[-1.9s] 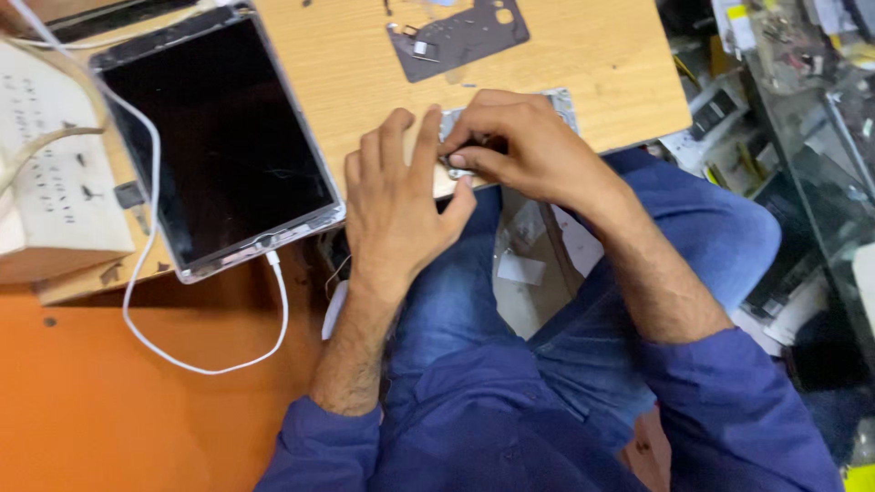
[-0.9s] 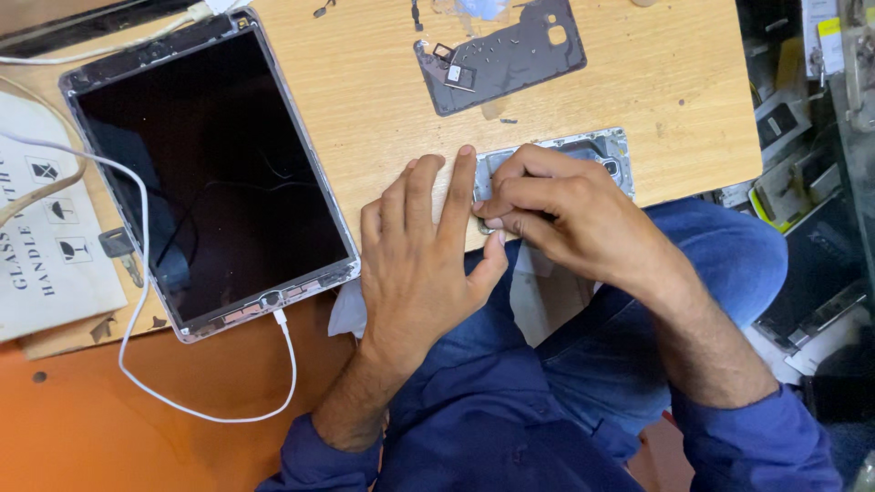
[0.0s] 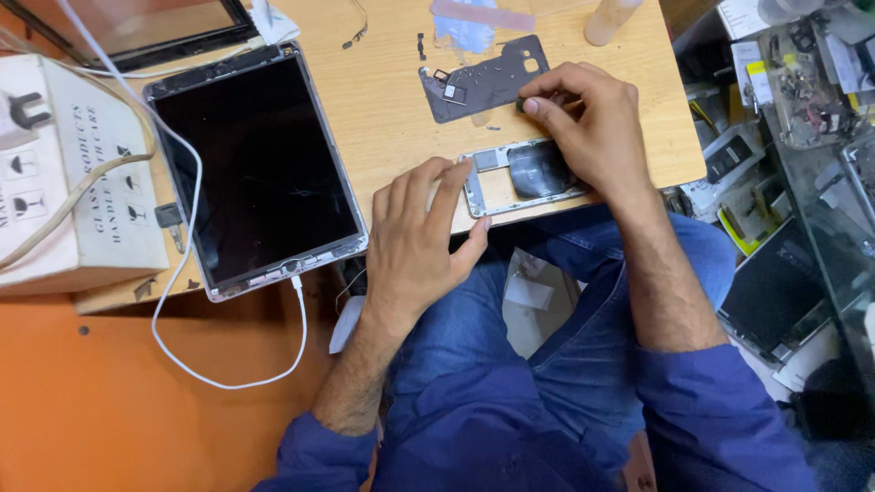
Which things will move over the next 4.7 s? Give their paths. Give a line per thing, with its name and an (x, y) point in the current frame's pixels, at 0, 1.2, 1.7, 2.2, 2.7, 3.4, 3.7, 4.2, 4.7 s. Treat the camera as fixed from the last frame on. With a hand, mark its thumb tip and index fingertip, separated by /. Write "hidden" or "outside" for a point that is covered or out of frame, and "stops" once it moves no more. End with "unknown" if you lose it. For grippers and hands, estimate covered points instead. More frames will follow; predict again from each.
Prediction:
silver phone mid-frame: (526, 175) hidden (517, 172) (517, 172) (517, 172) (517, 172) (517, 172) (520, 159) (515, 160)
squeeze bottle with green nozzle: (611, 16) (611, 16) (611, 16) (611, 16) (611, 16) (611, 16) (625, 7) (626, 124) (609, 119)
left hand: (483, 225)/(464, 163) (556, 238)/(537, 235) (492, 214)/(475, 212) (462, 196)/(441, 204) (432, 239)/(430, 264) (480, 310)/(494, 283) (480, 182)/(485, 155) (470, 173)/(468, 127) (484, 171)/(462, 131)
right hand: (525, 105)/(527, 89) outside (614, 468)/(609, 466) (525, 279)/(535, 234) (513, 244)/(513, 201) (644, 46)/outside (601, 28)/outside (630, 134)/(636, 89) (616, 136)/(610, 94)

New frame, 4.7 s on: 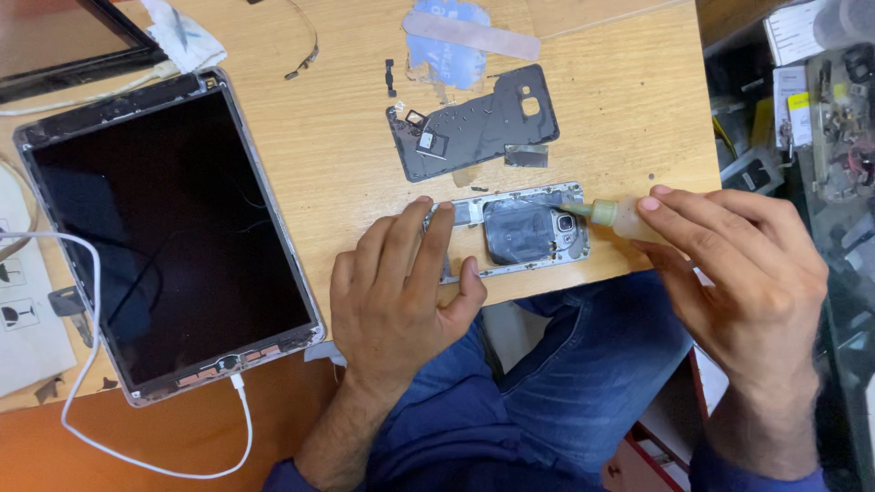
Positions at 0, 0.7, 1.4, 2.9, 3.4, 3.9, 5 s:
silver phone mid-frame: (509, 232) (504, 235) (505, 237) (506, 248) (503, 251) stops
small razor blade: (526, 156) (526, 156) (526, 156) (526, 156) (526, 156) (517, 160) (574, 208)
squeeze bottle with green nozzle: (637, 220) (641, 220) (670, 221) (662, 59) (641, 64) stops
left hand: (466, 260)/(442, 209) (484, 267)/(443, 210) (484, 265)/(442, 210) (503, 301)/(440, 225) (500, 307)/(439, 225) (503, 304)/(443, 231) (507, 319)/(454, 227)
right hand: (643, 244)/(646, 199) (647, 238)/(649, 193) (672, 238)/(679, 200) (629, 73)/(683, 9) (606, 103)/(638, 93) (529, 182)/(551, 159) (580, 214)/(595, 196)

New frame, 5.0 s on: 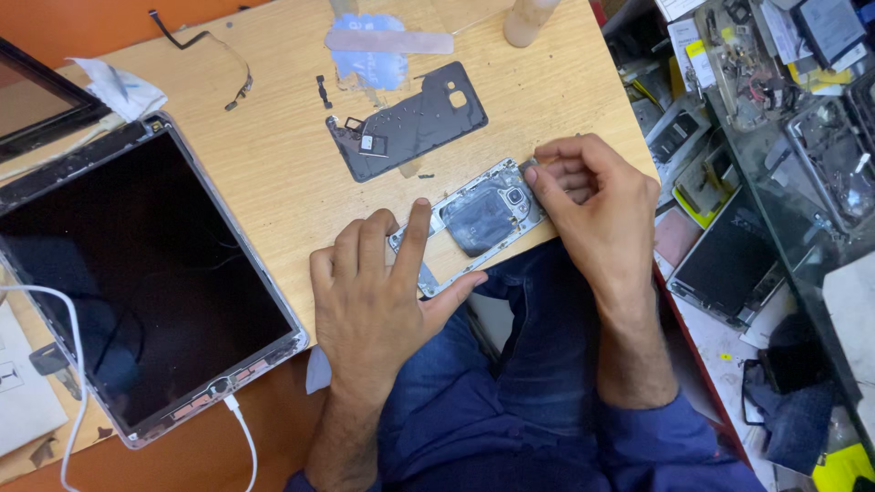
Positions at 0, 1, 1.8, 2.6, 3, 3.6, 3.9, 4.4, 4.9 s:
small razor blade: (529, 169) (526, 164) (518, 163) (510, 163) (504, 166) (502, 163) (504, 164) (492, 172) (493, 173)
right hand: (531, 170)/(541, 151) (529, 161)/(537, 147) (522, 156)/(525, 141) (514, 159)/(518, 140) (509, 158)/(511, 138) (505, 159)/(504, 137) (507, 164)/(508, 144) (494, 168)/(501, 153) (497, 169)/(504, 154)

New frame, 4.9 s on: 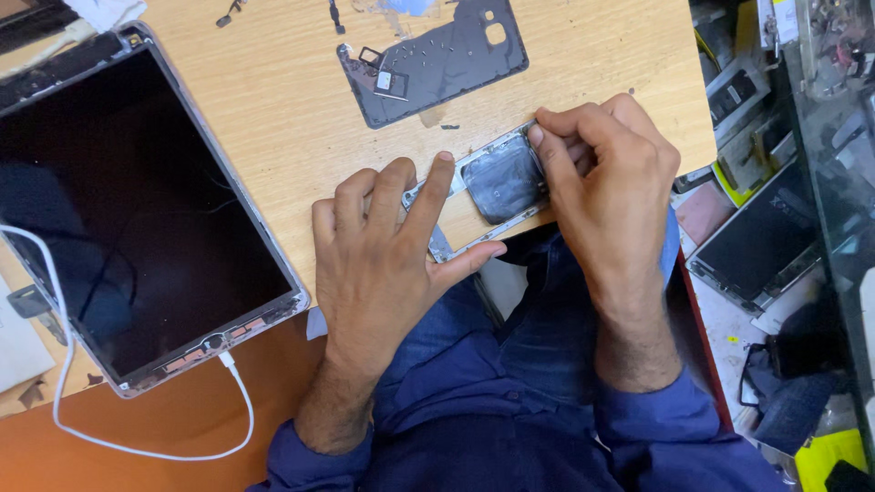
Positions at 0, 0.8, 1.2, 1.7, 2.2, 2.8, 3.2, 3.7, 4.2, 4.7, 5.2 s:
small razor blade: (530, 133) (522, 137) (520, 134) (519, 134) (509, 137) (516, 137) (503, 140) (495, 151) (510, 141) (496, 140) (482, 137)
left hand: (501, 254)/(439, 159) (499, 256)/(439, 160) (498, 257)/(437, 157) (492, 257)/(433, 159) (491, 256)/(432, 158) (492, 256)/(433, 158) (494, 256)/(432, 158) (493, 255)/(434, 156) (495, 254)/(427, 156) (490, 256)/(421, 164) (489, 245)/(419, 157)
right hand: (538, 129)/(549, 112) (530, 136)/(541, 116) (520, 140)/(527, 121) (524, 132)/(532, 112) (515, 135)/(522, 117) (522, 130)/(530, 108) (507, 138)/(511, 119) (500, 142)/(506, 123) (512, 125)/(514, 108) (503, 137)/(488, 116) (500, 137)/(494, 118)

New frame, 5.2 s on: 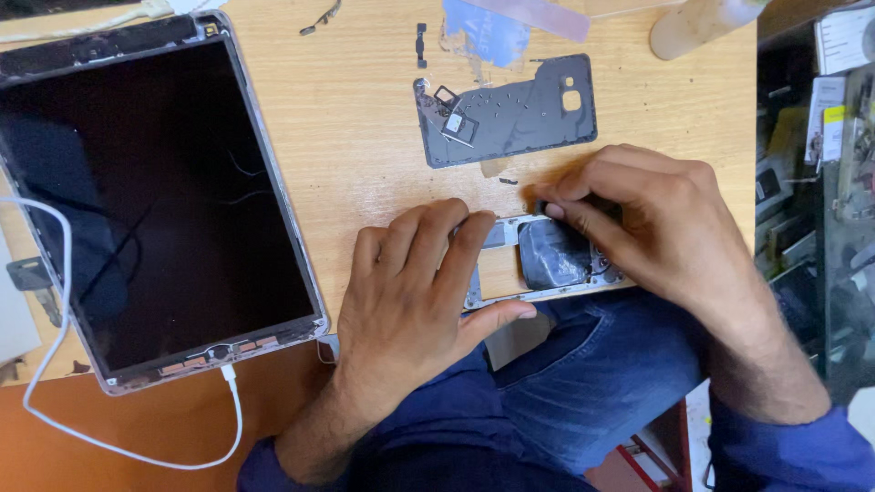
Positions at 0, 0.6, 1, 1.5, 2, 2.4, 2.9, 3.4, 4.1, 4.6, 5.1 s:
silver phone mid-frame: (539, 256) (538, 256) (538, 259) (535, 256) (534, 260) (537, 261) (536, 261) (536, 263) (553, 272) (562, 275) (562, 275)
small razor blade: (543, 208) (534, 208) (518, 214) (511, 217) (511, 217) (512, 226) (508, 224) (500, 230) (640, 186) (678, 192) (677, 182)
left hand: (530, 319)/(479, 218) (532, 311)/(482, 215) (537, 322)/(485, 217) (530, 326)/(479, 216) (528, 328)/(478, 223) (529, 329)/(481, 223) (529, 333)/(481, 218) (527, 331)/(480, 219) (535, 328)/(493, 230) (506, 291)/(495, 289) (590, 491)/(628, 468)
right hand: (561, 212)/(558, 192) (553, 211)/(555, 192) (541, 219)/(535, 201) (532, 225)/(521, 202) (527, 229)/(519, 209) (532, 236)/(523, 216) (529, 236)/(523, 219) (519, 241)/(512, 224) (673, 211)/(676, 168) (713, 206)/(732, 181) outside/(616, 431)

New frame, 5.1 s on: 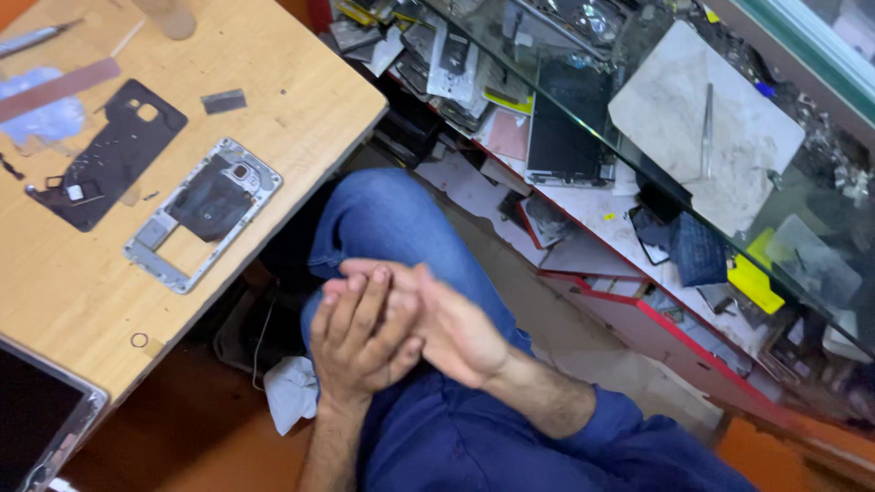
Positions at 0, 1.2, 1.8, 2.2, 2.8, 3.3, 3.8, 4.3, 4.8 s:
squeeze bottle with green nozzle: (168, 14) (168, 14) (168, 14) (168, 14) (168, 14) (168, 14) (168, 14) outside (156, 79)
blue-grey cloth: hidden (600, 270) (560, 283) (644, 187) (551, 282) (348, 348) (343, 348) (410, 274) (467, 258)
left hand: (414, 328)/(402, 285) (373, 329)/(367, 320) (506, 295)/(494, 279) (495, 301)/(488, 281) (496, 344)/(479, 295) (257, 398)/(240, 358) (257, 334)/(259, 334) outside (187, 100)/(129, 35)
right hand: (422, 267)/(355, 270) (632, 258)/(610, 245) (571, 271)/(565, 256) (628, 181)/(656, 171) (593, 274)/(559, 254) (405, 347)/(406, 323) (402, 321)/(388, 314) (457, 248)/(460, 254) (483, 205)/(481, 203)

